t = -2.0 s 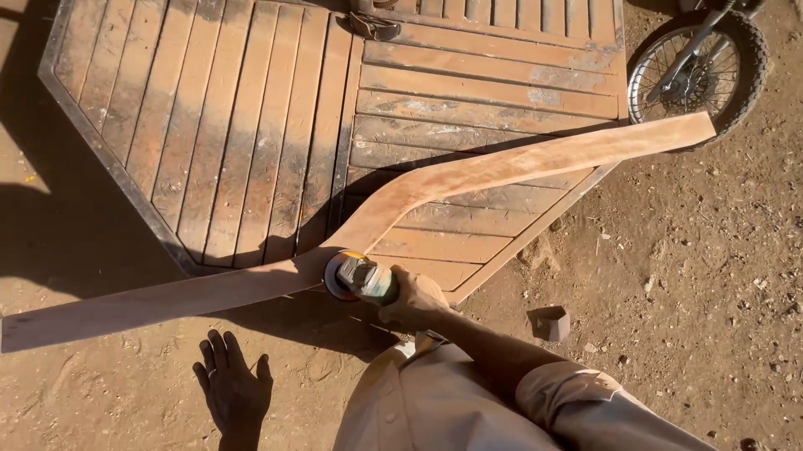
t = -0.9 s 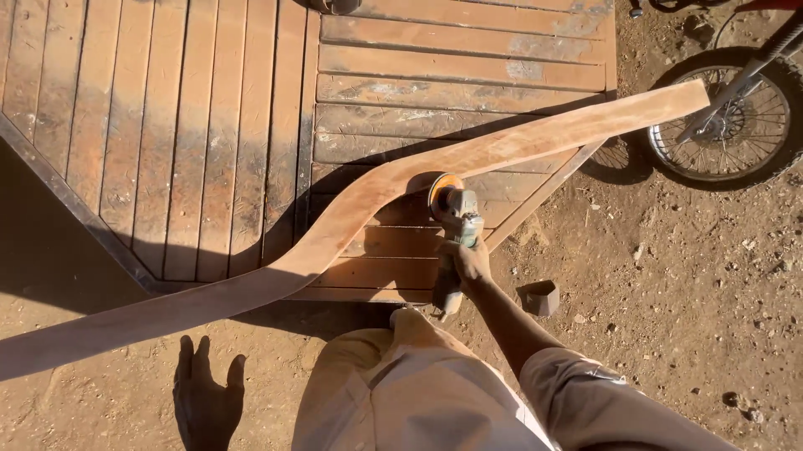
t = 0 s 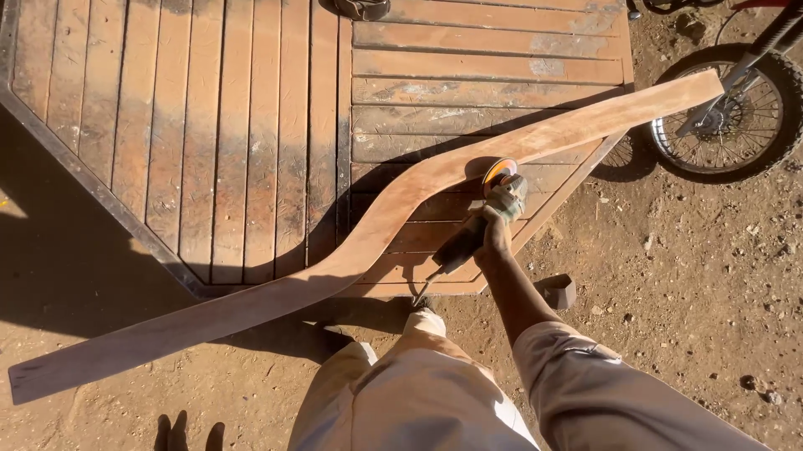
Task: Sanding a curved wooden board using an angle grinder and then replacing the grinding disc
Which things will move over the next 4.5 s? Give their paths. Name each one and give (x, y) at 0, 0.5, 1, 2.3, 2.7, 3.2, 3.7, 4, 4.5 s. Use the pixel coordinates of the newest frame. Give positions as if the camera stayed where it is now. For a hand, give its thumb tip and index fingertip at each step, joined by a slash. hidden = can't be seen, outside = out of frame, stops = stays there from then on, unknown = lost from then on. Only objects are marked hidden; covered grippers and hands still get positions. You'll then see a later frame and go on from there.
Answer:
green angle grinder with sanding disc: (497, 210) (470, 222) (471, 188) (422, 215) (343, 301) (391, 236) (258, 356) (324, 336) (199, 378)
left hand: (234, 421)/(199, 407) (289, 365)/(255, 345) (251, 409)/(214, 401) (211, 431)/(180, 408) (205, 355)/(166, 328) (179, 362)/(148, 331) (40, 392)/outside (30, 402)/outside outside
right hand: (464, 204)/(474, 209) (454, 240)/(460, 229) (449, 209)/(460, 201) (399, 237)/(428, 215) (330, 332)/(359, 296) (371, 267)/(395, 242) (240, 396)/(277, 364) (291, 360)/(331, 340) (180, 421)/(220, 374)

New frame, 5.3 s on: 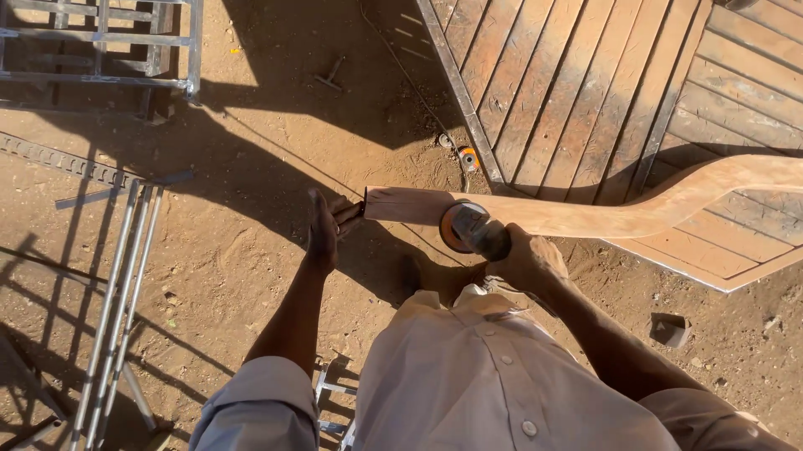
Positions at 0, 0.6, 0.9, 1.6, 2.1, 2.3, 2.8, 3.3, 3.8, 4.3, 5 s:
green angle grinder with sanding disc: (487, 238) (459, 237) (429, 232) (428, 201) (410, 197) (479, 202) (621, 283) (584, 293) (617, 266) (641, 279) (753, 252)
left hand: (308, 188)/(345, 198) (297, 172)/(348, 189) (296, 173)/(346, 192) (307, 187)/(333, 192) (309, 179)/(339, 189) (316, 206)/(337, 214) (337, 268)/(342, 274) (414, 228)/(389, 199) (600, 284)/(608, 250) (671, 283)/(669, 264) (710, 333)/(687, 293)
right hand: (477, 270)/(500, 241) (467, 270)/(475, 235) (442, 263)/(447, 226) (427, 237)/(445, 211) (409, 231)/(426, 206) (462, 229)/(486, 211) (590, 299)/(616, 294) (551, 307)/(588, 300) (582, 282)/(615, 267) (596, 298)/(630, 275) (730, 241)/(719, 238)

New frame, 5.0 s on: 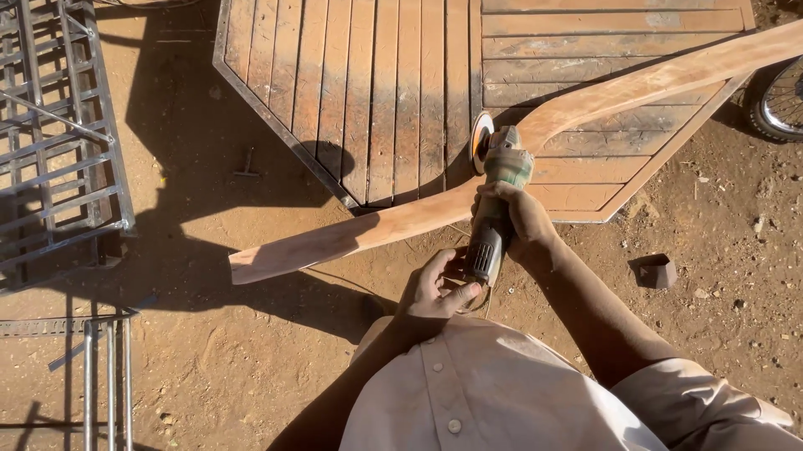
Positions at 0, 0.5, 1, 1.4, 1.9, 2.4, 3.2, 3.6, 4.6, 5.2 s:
green angle grinder with sanding disc: (498, 198) (500, 198) (492, 187) (483, 188) (475, 192) (456, 201) (356, 221) (264, 252) (214, 221) (130, 181)
left hand: (483, 284)/(468, 254) (478, 275)/(463, 259) (497, 263)/(481, 253) (483, 261)/(468, 248) (484, 262)/(467, 243) (470, 265)/(454, 249) (364, 283)/(358, 273) (260, 314)/(260, 302) (203, 277)/(186, 268) (98, 233)/(92, 226)
right hand: (476, 196)/(481, 195) (483, 193)/(483, 196) (470, 197)/(464, 200) (463, 203)/(468, 194) (451, 212)/(456, 206) (441, 221)/(446, 224) (378, 257)/(391, 263) (297, 270)/(320, 276) (251, 216)/(291, 203) (233, 221)/(286, 234)

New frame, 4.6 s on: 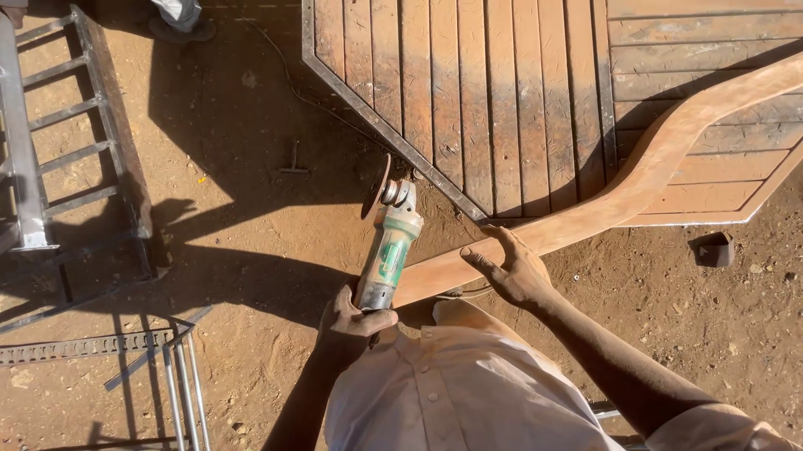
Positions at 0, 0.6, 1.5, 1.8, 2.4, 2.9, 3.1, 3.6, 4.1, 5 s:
green angle grinder with sanding disc: (391, 251) (283, 209) (363, 104) (392, 86) (405, 80) (407, 79) (399, 78) (402, 73) (396, 55) (398, 63)
left hand: (391, 315)/(357, 302) (253, 269)/(243, 262) (320, 146)/(320, 125) (357, 118)/(356, 92) (383, 101)/(383, 71) (371, 102)/(380, 68) (355, 94)/(363, 65) (300, 73)/(311, 49) (273, 29)/(283, 9) (443, 82)/(463, 90)
right hand: (464, 251)/(478, 227) (400, 247)/(447, 254) (390, 255)/(453, 271) (392, 262)/(457, 276) (398, 242)/(460, 268) (405, 232)/(458, 263) (402, 175)/(448, 197) (388, 51)/(418, 92) (375, 46)/(394, 75) (410, 183)/(422, 170)

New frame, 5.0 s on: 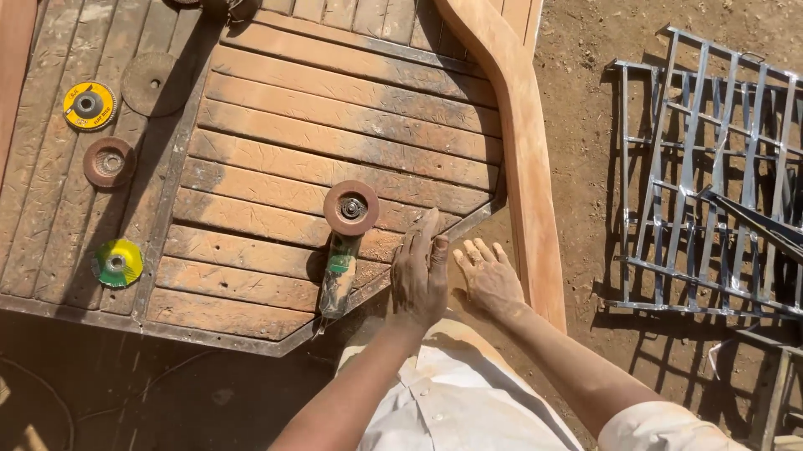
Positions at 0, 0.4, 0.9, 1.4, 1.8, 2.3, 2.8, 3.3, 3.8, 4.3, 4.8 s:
green angle grinder with sanding disc: (340, 259) (340, 259) (340, 259) (340, 259) (340, 259) (340, 259) (340, 259) (339, 253) (343, 269) (327, 327) (321, 332)
left hand: (451, 245)/(441, 217) (416, 236)/(407, 232) (408, 244)/(411, 238) (426, 218)/(405, 188) (384, 201)/(412, 196) (570, 344)/(576, 256) (387, 268)/(358, 249) (350, 294)/(318, 276) (346, 333)/(355, 314) (328, 407)/(347, 369) outside/(187, 367)
right hand: (473, 277)/(454, 259) (444, 297)/(423, 270) (418, 284)/(408, 242) (465, 183)/(438, 212) (481, 164)/(432, 104) (467, 226)/(467, 197) (432, 321)/(425, 281) (441, 313)/(431, 275) (386, 242)/(375, 250) (318, 267)/(280, 291) (323, 296)/(295, 310)

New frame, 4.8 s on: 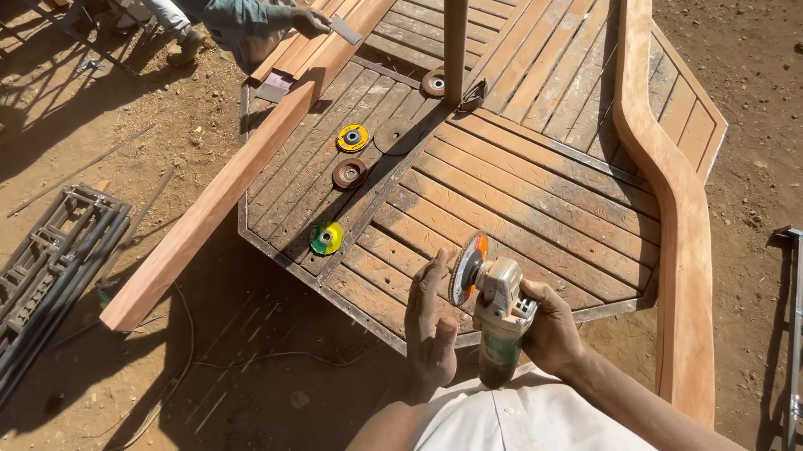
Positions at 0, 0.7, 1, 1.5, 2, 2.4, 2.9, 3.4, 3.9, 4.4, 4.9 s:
green angle grinder with sanding disc: (502, 319) (500, 315) (503, 309) (510, 320) (496, 325) (511, 351) (537, 323) (532, 319) (533, 323) (534, 333) (534, 326)
left hand: (461, 322)/(468, 268) (448, 243)/(480, 218) (471, 219)/(495, 215) (475, 235)/(501, 218) (447, 257)/(478, 245) (461, 251)/(507, 261) (504, 291)/(502, 268) (484, 277)/(476, 304) (489, 282)/(493, 306) (499, 292)/(502, 312) (489, 288)/(495, 303)
right hand: (526, 284)/(494, 290) (514, 274)/(492, 281) (515, 271)/(488, 276) (520, 287)/(504, 290) (511, 303)/(467, 275) (538, 343)/(475, 310) (559, 290)/(515, 283) (556, 277)/(509, 283) (556, 283)/(509, 293) (561, 297)/(512, 295) (564, 290)/(505, 289)

